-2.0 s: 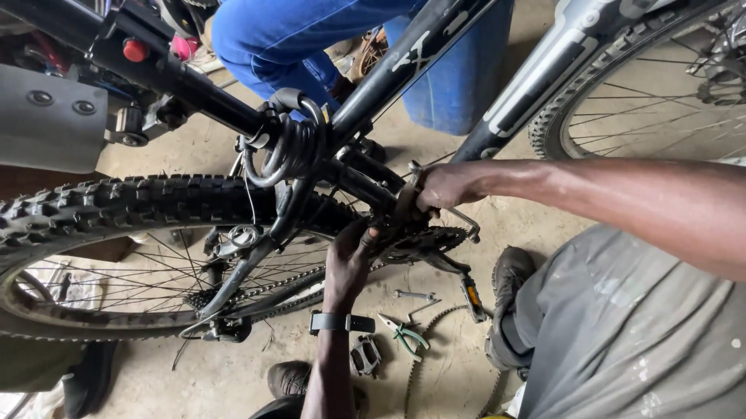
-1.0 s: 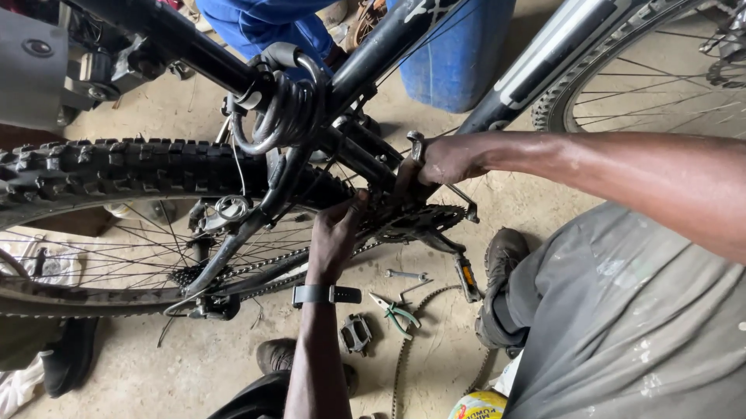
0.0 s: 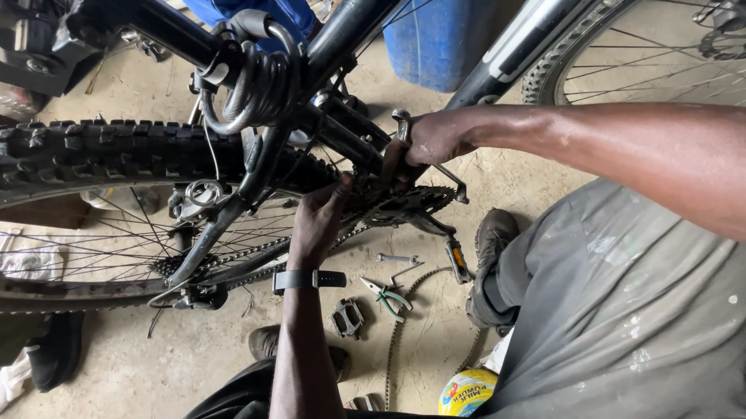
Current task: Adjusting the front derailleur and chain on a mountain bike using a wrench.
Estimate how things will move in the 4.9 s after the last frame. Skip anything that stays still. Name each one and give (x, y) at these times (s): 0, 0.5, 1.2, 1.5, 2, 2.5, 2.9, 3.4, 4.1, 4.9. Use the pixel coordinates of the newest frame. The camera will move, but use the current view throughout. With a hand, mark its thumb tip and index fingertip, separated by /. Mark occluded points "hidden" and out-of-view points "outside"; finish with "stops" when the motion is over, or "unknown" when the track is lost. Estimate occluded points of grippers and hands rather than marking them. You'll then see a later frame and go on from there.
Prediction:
left hand: (358, 171)/(363, 186) (349, 169)/(362, 183) (366, 184)/(361, 176) (362, 179)/(364, 174) (361, 176)/(365, 179) (357, 180)/(356, 187) (356, 178)/(358, 208) (356, 181)/(366, 180) (356, 183)/(368, 188) (363, 174)/(365, 172)

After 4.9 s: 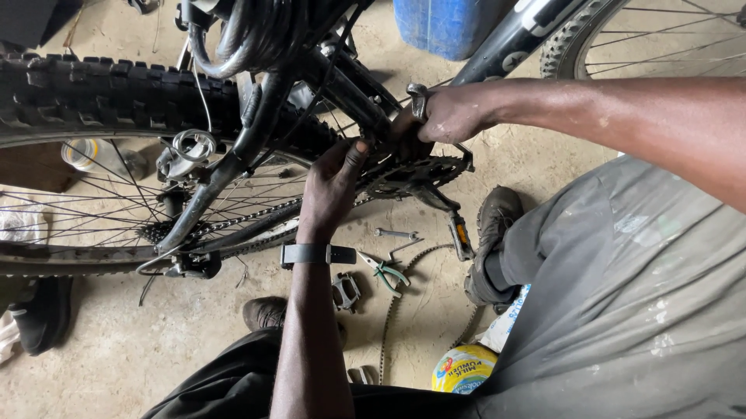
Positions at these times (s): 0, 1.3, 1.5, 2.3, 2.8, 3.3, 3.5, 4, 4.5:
right hand: (426, 140)/(399, 146) (423, 154)/(425, 146) (421, 155)/(422, 147) (417, 154)/(420, 148) (420, 156)/(424, 149) (413, 154)/(415, 148) (405, 151)/(409, 146) (405, 151)/(410, 147) (411, 153)/(421, 148)

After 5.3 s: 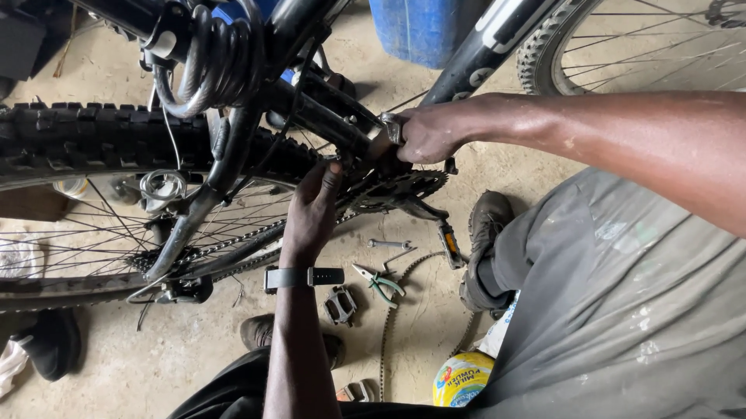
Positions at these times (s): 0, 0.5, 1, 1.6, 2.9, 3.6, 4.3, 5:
metal double-ended socket wrench: (421, 142) (420, 142) (419, 143) (420, 143) (394, 144) (382, 157) (400, 161) (393, 166)
dark metal front derailleur: (359, 172) (360, 171) (357, 172) (357, 172) (345, 189) (349, 188) (364, 187) (356, 194)
left hand: (338, 160)/(341, 156) (337, 162)/(344, 159) (338, 163)/(343, 161) (334, 159)/(343, 157) (305, 190)/(323, 176) (323, 178)/(336, 170) (336, 169)/(346, 178) (341, 174)/(345, 176)
right hand: (407, 161)/(418, 157) (411, 163)/(424, 161) (410, 162)/(423, 158) (409, 163)/(425, 162) (358, 179)/(364, 174) (346, 181)/(371, 179) (382, 175)/(391, 166) (361, 196)/(379, 193)

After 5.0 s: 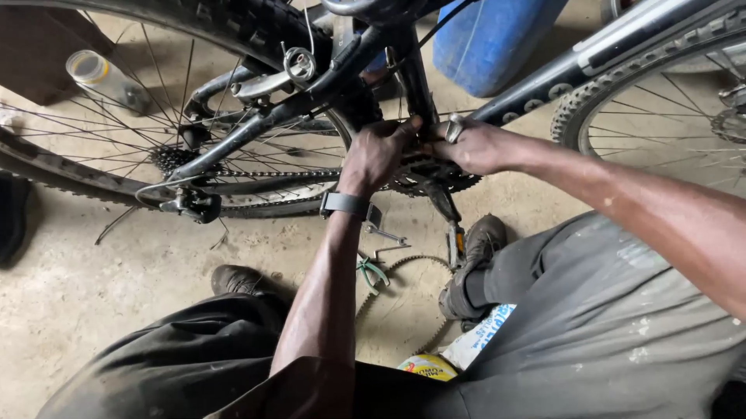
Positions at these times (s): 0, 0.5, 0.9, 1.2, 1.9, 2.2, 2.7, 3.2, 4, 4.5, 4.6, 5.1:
metal double-ended socket wrench: (459, 139) (453, 208) (459, 158) (494, 139) (474, 128) (470, 133) (459, 136) (452, 140) (451, 145) (455, 143) stops
dark metal front derailleur: (420, 151) (419, 147) (413, 152) (430, 142) (427, 137) (418, 138) (411, 137) (409, 135) (402, 139) stops
left hand: (428, 121)/(413, 134) (425, 121)/(415, 136) (421, 124)/(405, 151) (421, 124)/(395, 155) (421, 126)/(409, 121) (415, 122)/(405, 125) (404, 119)/(399, 130) (401, 128)/(397, 133) stops
right hand: (423, 155)/(433, 161) (407, 207)/(419, 228) (427, 149)/(450, 178) (443, 133)/(461, 145) (415, 115)/(422, 137) (407, 121)/(421, 142) (405, 131)/(436, 147) (398, 132)/(422, 153) (394, 131)/(416, 153) (398, 135)/(420, 154) (398, 138)/(422, 155) (413, 139)/(426, 150)

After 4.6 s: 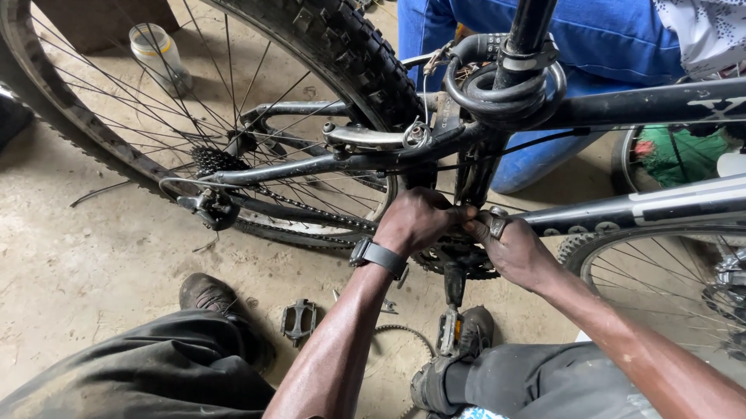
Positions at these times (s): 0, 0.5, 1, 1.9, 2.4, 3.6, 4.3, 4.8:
metal double-ended socket wrench: (509, 247) (503, 241) (502, 240) (496, 235) (491, 234) (518, 221) (568, 230) (567, 255)
dark metal front derailleur: (463, 228) (464, 229) (464, 230) (464, 231) (463, 234) (473, 234) (446, 224) (446, 233)
left hand: (467, 216)/(455, 217) (469, 216)/(456, 217) (473, 215)/(458, 217) (473, 214)/(457, 212) (470, 216)/(453, 210) (472, 225)/(455, 222) (442, 218)/(449, 217) (433, 223)/(439, 240)
right hand: (457, 224)/(472, 246) (466, 228)/(472, 241) (464, 239)/(468, 241) (461, 221)/(480, 242) (463, 229)/(483, 243) (482, 226)/(493, 215) (501, 200)/(495, 212) (505, 209)/(509, 240)

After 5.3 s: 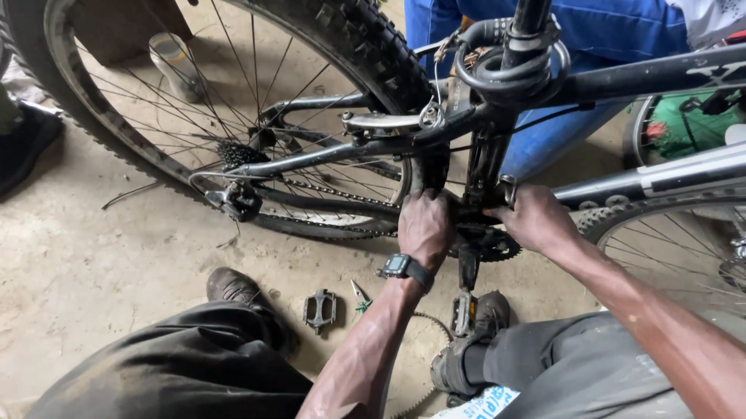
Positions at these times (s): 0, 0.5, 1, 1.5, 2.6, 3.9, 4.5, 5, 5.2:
metal double-ended socket wrench: (520, 209) (514, 211) (559, 209) (571, 196) (547, 207) (528, 200) stops
dark metal front derailleur: (465, 214) (463, 215) (471, 214) (487, 196) (474, 201) (467, 202) (469, 200) (479, 198) (476, 197)
left hand: (448, 206)/(453, 203) (456, 208)/(455, 203) (465, 211)/(461, 206) (475, 206)/(472, 193) (455, 203)/(457, 193) (445, 203)/(448, 201) (450, 204)/(451, 201) (458, 187)/(461, 177) (451, 182)/(461, 183)
right hand: (479, 218)/(496, 216) (487, 218)/(497, 220) (502, 192)/(506, 200) (518, 178)/(519, 192) (506, 198)/(509, 215) (505, 199)/(519, 213) (502, 198)/(511, 218) stops

